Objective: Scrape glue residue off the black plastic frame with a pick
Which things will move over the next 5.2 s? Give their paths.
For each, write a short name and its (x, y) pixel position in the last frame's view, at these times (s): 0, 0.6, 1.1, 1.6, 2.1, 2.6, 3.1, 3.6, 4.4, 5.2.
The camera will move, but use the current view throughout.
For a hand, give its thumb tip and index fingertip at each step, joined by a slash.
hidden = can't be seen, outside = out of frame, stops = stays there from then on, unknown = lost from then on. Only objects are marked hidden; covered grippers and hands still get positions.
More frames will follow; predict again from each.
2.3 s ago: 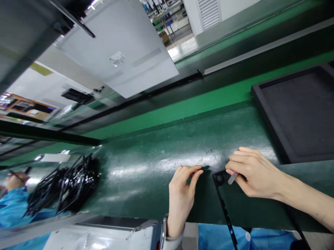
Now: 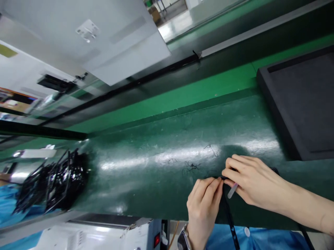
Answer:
right hand: (234, 177)/(232, 182) (239, 179)/(230, 184) (241, 180)/(230, 184) stops

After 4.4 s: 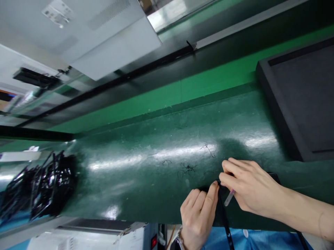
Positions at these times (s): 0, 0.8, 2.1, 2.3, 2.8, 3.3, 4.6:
metal pick with pink band: (230, 197) (231, 198) (231, 198) (231, 198) (231, 198) (230, 199) (239, 181)
right hand: (239, 183)/(228, 187) (239, 183)/(229, 188) (240, 183)/(231, 189) (240, 184)/(231, 190) (239, 184)/(231, 189) (239, 184)/(231, 189) (225, 181)/(225, 189)

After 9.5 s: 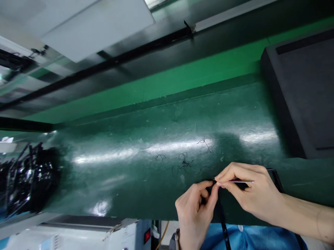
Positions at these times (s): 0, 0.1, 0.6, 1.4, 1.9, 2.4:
metal pick with pink band: (237, 181) (236, 183) (237, 181) (247, 175) (221, 170) (226, 167)
left hand: (213, 185)/(211, 187) (213, 185)/(211, 188) (213, 185)/(211, 187) (212, 181)/(212, 183) (210, 173)/(211, 177) (173, 211)/(179, 226)
right hand: (224, 179)/(225, 190) (223, 178)/(224, 190) (223, 178)/(224, 189) (228, 175)/(224, 179) (232, 168)/(229, 173) (230, 169)/(228, 172)

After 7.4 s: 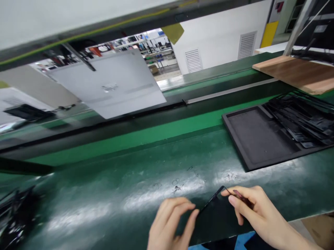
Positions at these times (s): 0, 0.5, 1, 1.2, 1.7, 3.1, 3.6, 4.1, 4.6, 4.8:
black plastic frame: (214, 197) (220, 202) (221, 207) (221, 209) (219, 209) (217, 206) (217, 196) (220, 197) (216, 198) (218, 196)
metal pick with pink band: (239, 195) (232, 210) (231, 211) (230, 212) (229, 213) (229, 205) (237, 195) hidden hidden hidden
left hand: (191, 210)/(194, 211) (212, 201)/(217, 203) (210, 204)/(216, 209) (209, 203)/(216, 209) (207, 204)/(212, 210) (202, 211)/(204, 215) (196, 212)/(199, 219) (207, 204)/(214, 204) (187, 209)/(190, 219) (197, 206)/(202, 210)
right hand: (229, 195)/(227, 206) (223, 208)/(222, 227) (222, 214)/(225, 232) (221, 216)/(223, 233) (222, 212)/(218, 231) (222, 201)/(218, 209) (229, 193)/(223, 192) (229, 196)/(222, 194) (230, 193)/(225, 192) (231, 192)/(226, 189)

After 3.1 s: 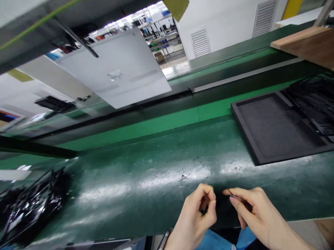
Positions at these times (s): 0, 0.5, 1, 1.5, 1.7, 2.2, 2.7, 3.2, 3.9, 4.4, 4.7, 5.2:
black plastic frame: (223, 199) (224, 189) (227, 189) (222, 191) (224, 188) (226, 187) (228, 190) (246, 178) (249, 183) stops
metal pick with pink band: (236, 199) (245, 190) hidden hidden hidden hidden hidden (215, 193) (213, 191) stops
left hand: (208, 202)/(210, 206) (202, 202)/(205, 209) (214, 196)/(221, 197) (193, 200)/(196, 209) (203, 196)/(208, 201) (197, 207)/(201, 207) (177, 223)/(184, 235) (194, 215)/(197, 226) (204, 208)/(211, 209) (196, 215)/(202, 220) (203, 210)/(208, 216) (202, 217)/(206, 213)
right hand: (229, 194)/(224, 201) (237, 186)/(230, 185) (237, 190)/(229, 186) (238, 186)/(232, 185) (239, 186)/(233, 182) (245, 182)/(239, 180) (250, 179)/(244, 176) (215, 193)/(212, 192) (218, 189)/(212, 187) (221, 191)/(212, 189) (222, 191)/(212, 188) (220, 190)/(212, 188)

